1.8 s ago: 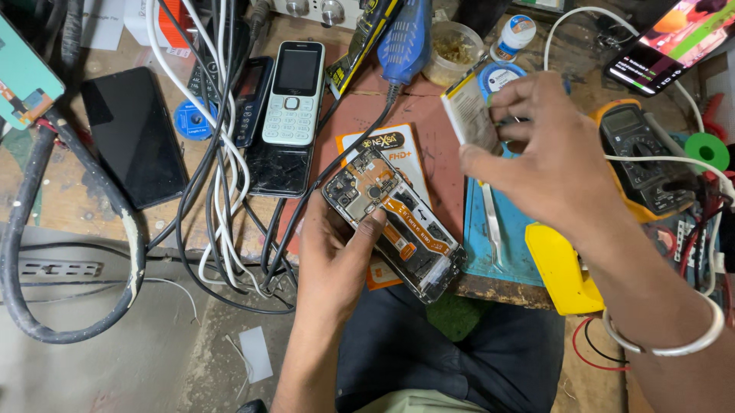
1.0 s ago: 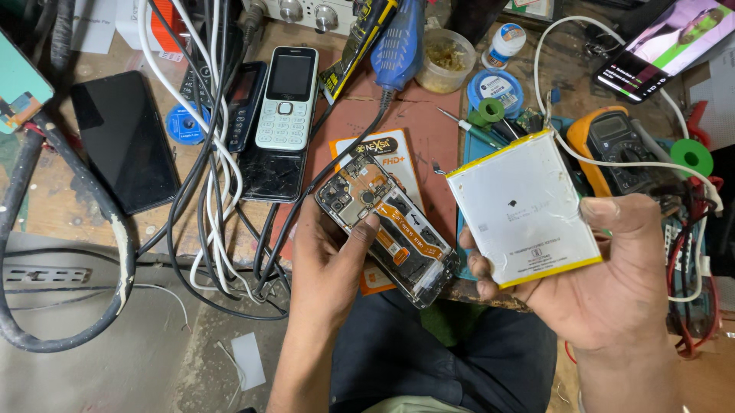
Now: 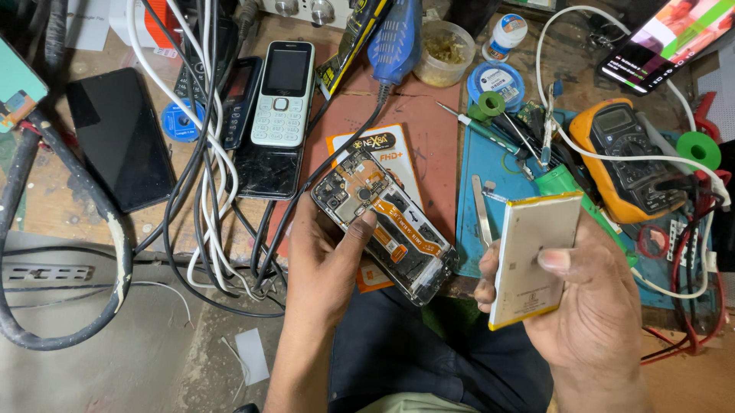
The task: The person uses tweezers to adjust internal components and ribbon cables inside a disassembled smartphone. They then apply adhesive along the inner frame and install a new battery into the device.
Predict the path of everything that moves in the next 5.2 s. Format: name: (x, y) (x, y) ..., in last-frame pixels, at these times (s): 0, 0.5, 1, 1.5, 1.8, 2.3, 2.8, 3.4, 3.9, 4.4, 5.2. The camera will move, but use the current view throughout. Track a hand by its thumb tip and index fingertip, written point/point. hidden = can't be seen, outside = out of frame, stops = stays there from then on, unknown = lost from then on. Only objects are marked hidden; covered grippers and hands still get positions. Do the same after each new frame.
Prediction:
silver phone battery with yellow edges: (534, 259) (566, 255) (561, 246) (553, 263) (544, 254) (523, 248) (535, 255) (557, 248) (456, 257) (603, 262) (547, 266)
right hand: (556, 253)/(525, 216) (598, 248)/(563, 221) (600, 241)/(571, 220) (573, 259)/(563, 269) (584, 260)/(541, 231) (589, 271)/(531, 218) (614, 246)/(543, 212) (640, 242)/(557, 199) (442, 291)/(469, 235) (662, 252)/(578, 212) (573, 301)/(543, 221)

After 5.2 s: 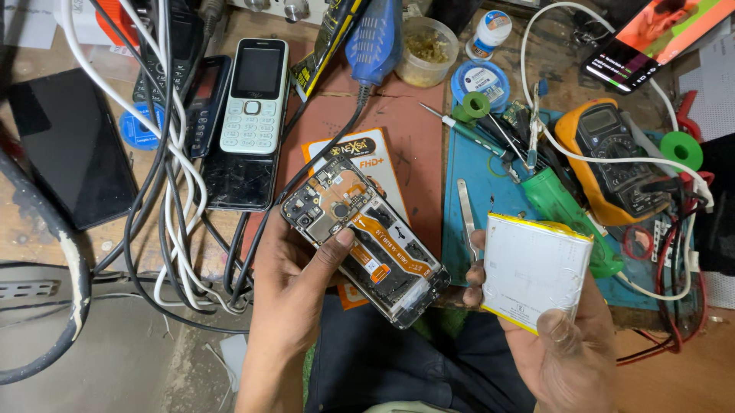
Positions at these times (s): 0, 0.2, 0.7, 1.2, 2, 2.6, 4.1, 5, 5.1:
silver phone battery with yellow edges: (535, 275) (538, 279) (491, 268) (405, 274) (390, 260) (394, 272) (409, 270) (426, 304) (424, 307)
disassembled smartphone: (364, 242) (364, 242) (364, 239) (375, 248) (372, 239) (372, 246) (396, 255) (417, 281) (414, 285)
left hand: (346, 233)/(332, 202) (344, 234)/(329, 201) (346, 231)/(331, 193) (351, 229)/(334, 191) (358, 230)/(339, 191) (358, 245)/(331, 202) (370, 238)/(353, 215) (394, 272)/(383, 230) (381, 256)/(391, 238)
right hand: (563, 314)/(530, 227) (605, 318)/(528, 228) (496, 317)/(496, 242) (391, 311)/(398, 255) (375, 296)/(384, 234) (454, 312)/(461, 237) (467, 297)/(455, 261) (451, 319)/(440, 287) (449, 320)/(439, 289)

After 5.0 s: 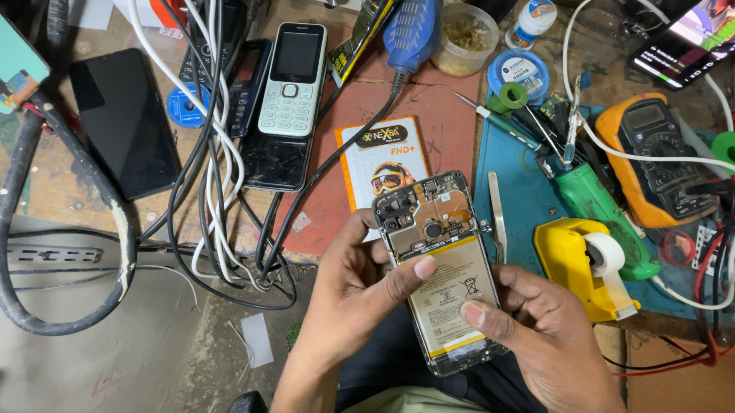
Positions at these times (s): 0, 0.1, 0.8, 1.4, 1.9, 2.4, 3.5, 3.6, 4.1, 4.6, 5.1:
silver phone battery with yellow edges: (450, 296) (448, 299) (444, 308) (454, 320) (455, 324) (455, 325) (432, 255) (415, 258) (288, 276) (384, 238) (416, 202)
disassembled smartphone: (442, 273) (439, 277) (435, 286) (442, 296) (445, 297) (446, 300) (413, 240) (398, 244) (262, 264) (363, 229) (396, 199)
white and orange NeXsa box: (389, 201) (389, 201) (389, 201) (389, 201) (389, 201) (389, 201) (389, 201) (389, 201) (392, 197) (414, 188) (412, 192)
left hand: (422, 262)/(412, 220) (409, 245)/(419, 228) (404, 242)/(411, 245) (419, 258)/(429, 244) (421, 260)/(433, 246) (425, 263)/(436, 248) (370, 217)/(377, 211) (347, 215)/(355, 209) (185, 248)/(199, 224) (302, 214)/(306, 203) (349, 197)/(334, 187)
right hand: (474, 314)/(464, 282) (472, 315)/(462, 283) (464, 323)/(457, 293) (496, 263)/(485, 231) (491, 279)/(478, 241) (486, 275)/(480, 238) (425, 318)/(478, 212) (466, 272)/(491, 204) (406, 275)/(420, 191) (476, 234)/(476, 163) (423, 254)/(445, 137)

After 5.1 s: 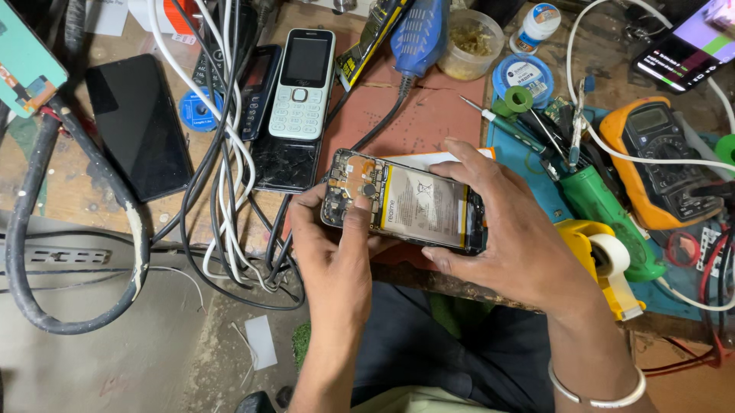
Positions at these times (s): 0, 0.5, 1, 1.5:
silver phone battery with yellow edges: (423, 205) (427, 196) (431, 197) (433, 195)
disassembled smartphone: (403, 202) (407, 195) (412, 199) (418, 197)
left hand: (357, 200)/(342, 190) (372, 205)/(329, 191) (396, 234)/(330, 194) (400, 240)/(329, 184)
right hand: (430, 257)/(452, 141) (438, 238)/(447, 130) (449, 240)/(445, 137) (559, 245)/(587, 195)

